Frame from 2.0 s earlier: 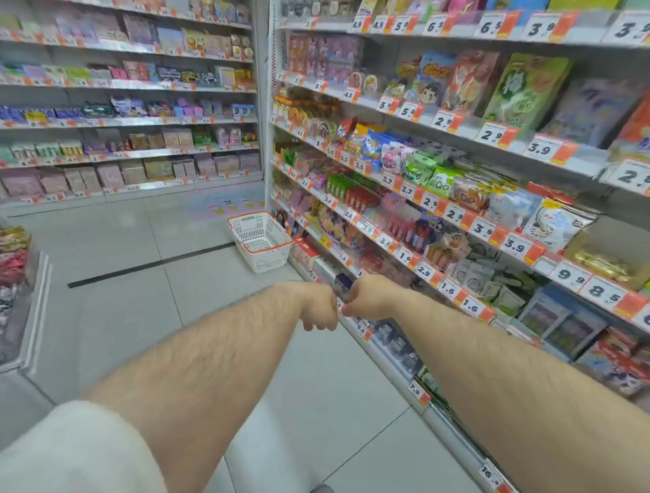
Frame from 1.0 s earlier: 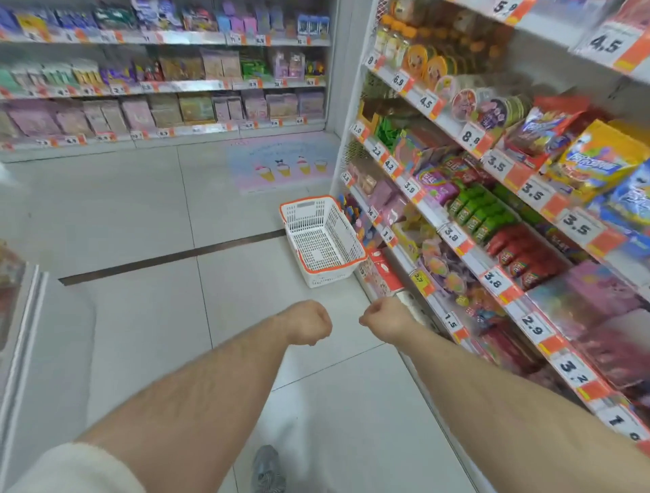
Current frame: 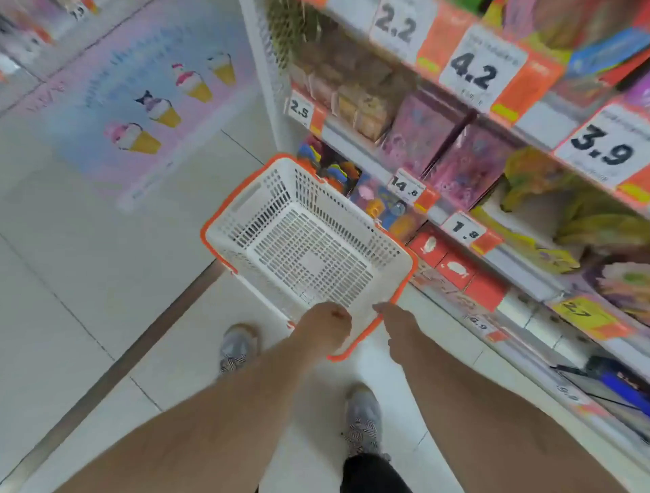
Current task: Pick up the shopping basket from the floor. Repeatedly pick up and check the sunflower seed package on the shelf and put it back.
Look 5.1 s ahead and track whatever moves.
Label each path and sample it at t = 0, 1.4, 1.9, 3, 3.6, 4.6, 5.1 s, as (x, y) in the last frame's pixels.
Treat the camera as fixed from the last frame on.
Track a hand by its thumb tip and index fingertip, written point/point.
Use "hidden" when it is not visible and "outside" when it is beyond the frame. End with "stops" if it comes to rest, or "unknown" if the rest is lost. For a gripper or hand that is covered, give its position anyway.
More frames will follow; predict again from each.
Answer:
white shopping basket with orange handles: (310, 254) (297, 249) (333, 317) hidden hidden hidden outside
left hand: (346, 325)/(353, 328) (268, 229)/(275, 221) (349, 372)/(361, 373) unknown
right hand: (372, 308)/(381, 314) (298, 235)/(306, 244) (372, 343)/(364, 348) unknown

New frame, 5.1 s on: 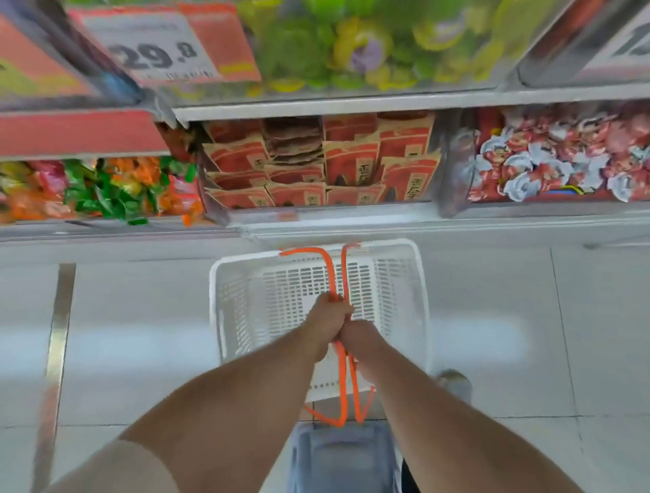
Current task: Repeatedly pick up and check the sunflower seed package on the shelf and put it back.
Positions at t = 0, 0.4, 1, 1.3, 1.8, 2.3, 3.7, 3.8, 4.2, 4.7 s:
white shopping basket with orange handles: (321, 317) (337, 320) (339, 317) (338, 306) (335, 300) (329, 281) stops
clear plastic bin of sunflower seed packets: (321, 171) (321, 171) (321, 171) (321, 171) (321, 171) (321, 171) (319, 178) (319, 174) (319, 171) (335, 183)
left hand: (354, 313)/(349, 305) (278, 302)/(272, 290) (297, 276)/(301, 267) (294, 273)/(291, 260) (289, 277)/(282, 255) (272, 255)/(260, 230) (275, 205)/(271, 201) (270, 196)/(269, 194) (266, 193)/(263, 181) (265, 199)/(269, 176)
right hand: (341, 323)/(337, 325) (405, 320)/(407, 324) (350, 288)/(350, 283) (344, 279)/(348, 259) (334, 282)/(342, 252) (340, 246)/(342, 229) (382, 202)/(388, 204) (383, 196)/(391, 194) (378, 191)/(391, 182) (389, 199)/(398, 193)

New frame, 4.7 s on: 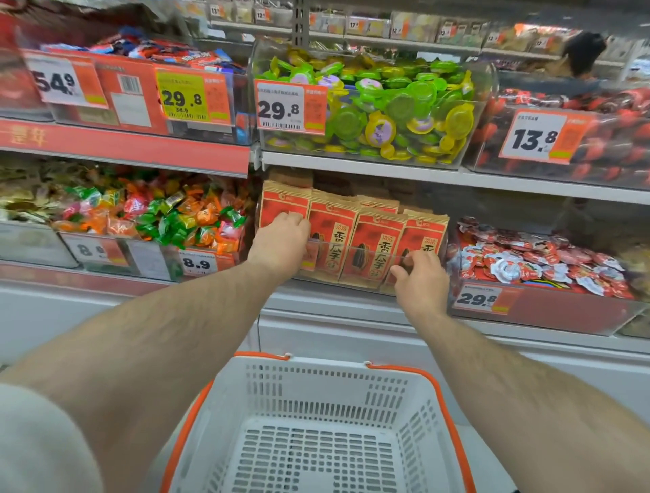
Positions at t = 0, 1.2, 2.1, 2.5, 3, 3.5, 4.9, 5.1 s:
clear plastic bin of sunflower seed packets: (350, 242) (338, 273) stops
red and tan sunflower seed packet: hidden hidden hidden hidden (172, 177) (180, 302) (209, 357) (199, 350)
left hand: (293, 242)/(301, 226) (254, 209)/(254, 213) (262, 200)/(261, 195) (261, 201)/(255, 192) (161, 145)/(150, 140) (161, 261)/(167, 256) (178, 290)/(208, 304) (167, 287)/(198, 299)
right hand: (394, 264)/(401, 262) (316, 227)/(327, 233) (253, 203)/(273, 215) (252, 200)/(282, 215) (174, 139)/(162, 142) (177, 256)/(190, 251) (230, 289)/(226, 315) (213, 300)/(219, 329)

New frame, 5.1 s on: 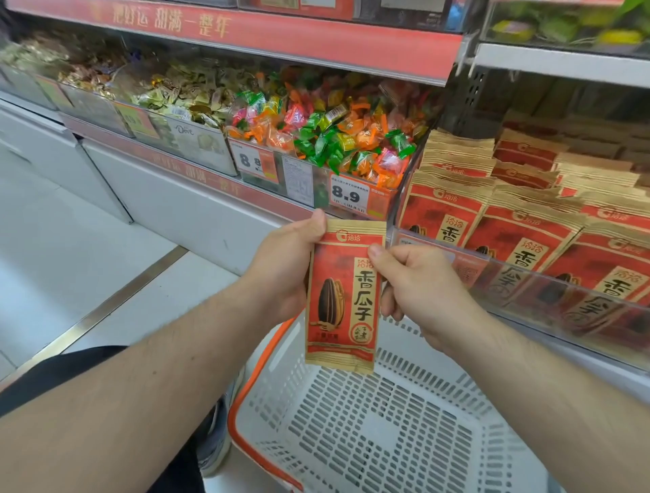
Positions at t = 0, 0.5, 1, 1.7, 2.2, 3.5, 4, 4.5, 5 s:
red and tan sunflower seed packet: (345, 295) (351, 274) (343, 256) (342, 245) (349, 226) (343, 273) (336, 249) (335, 256) (352, 258)
left hand: (324, 216)/(351, 237) (331, 212)/(350, 218) (330, 215)/(345, 211) (330, 226)/(342, 221) (353, 259)/(344, 221) (350, 258)/(357, 223) (332, 234)/(332, 200) (310, 245)/(362, 230) (324, 210)/(348, 209)
right hand: (371, 243)/(368, 277) (368, 252)/(375, 281) (352, 272)/(349, 281) (351, 301)/(343, 266) (350, 286)/(350, 247) (360, 236)/(359, 269) (343, 287)/(348, 316) (344, 260)/(356, 245) (378, 216)/(374, 234)

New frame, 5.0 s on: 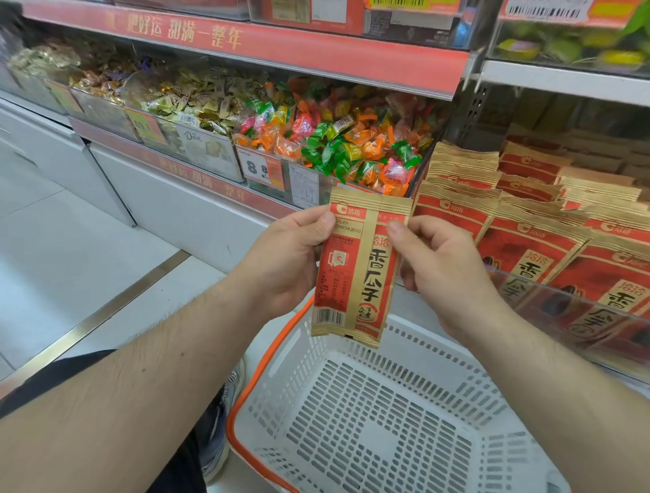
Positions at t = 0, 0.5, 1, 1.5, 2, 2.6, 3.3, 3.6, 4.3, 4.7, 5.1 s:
red and tan sunflower seed packet: (359, 266) (357, 264) (355, 246) (350, 254) (361, 292) (357, 283) (341, 257) (348, 272) (360, 263) (356, 256) (354, 272)
left hand: (332, 218)/(355, 217) (331, 215)/(354, 212) (342, 222)/(358, 229) (364, 241)/(353, 225) (375, 276)/(382, 253) (364, 251)/(375, 264) (338, 226)/(342, 238) (347, 266)/(367, 248) (342, 257)/(360, 236) (337, 264)/(354, 232) (342, 282)/(348, 264)
right hand: (386, 225)/(381, 243) (380, 236)/(374, 252) (370, 280)/(357, 260) (347, 311)/(357, 273) (373, 250)/(375, 270) (366, 242)/(372, 265) (354, 310)/(370, 330) (353, 296)/(364, 264) (376, 260)/(369, 251) (369, 267)/(365, 244) (375, 241)/(370, 251)

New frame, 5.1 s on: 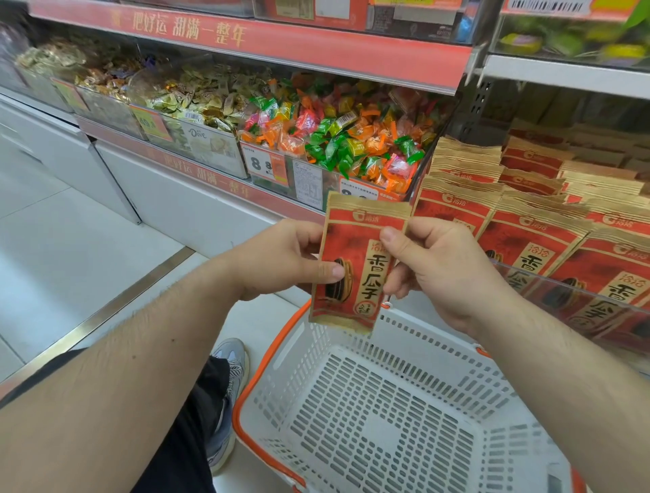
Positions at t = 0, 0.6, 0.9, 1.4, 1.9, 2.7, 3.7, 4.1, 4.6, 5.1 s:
red and tan sunflower seed packet: (357, 264) (352, 262) (352, 262) (359, 252) (395, 236) (563, 84) (516, 108) (494, 118) (472, 131) hidden
left hand: (346, 275)/(352, 257) (338, 239)/(352, 253) (339, 241)/(352, 258) (343, 253)/(354, 232) (391, 199)/(400, 199) (480, 149)/(474, 132) (476, 158)/(470, 151) (476, 161)/(464, 162) (475, 160)/(466, 165) (473, 157)/(470, 162)
right hand: (379, 234)/(374, 245) (367, 250)/(358, 266) (366, 253)/(357, 268) (367, 259)/(368, 243) (398, 236)/(395, 236) (559, 104)/(548, 107) (528, 114)/(520, 95) (509, 108)/(501, 125) (488, 113)/(499, 121) unknown

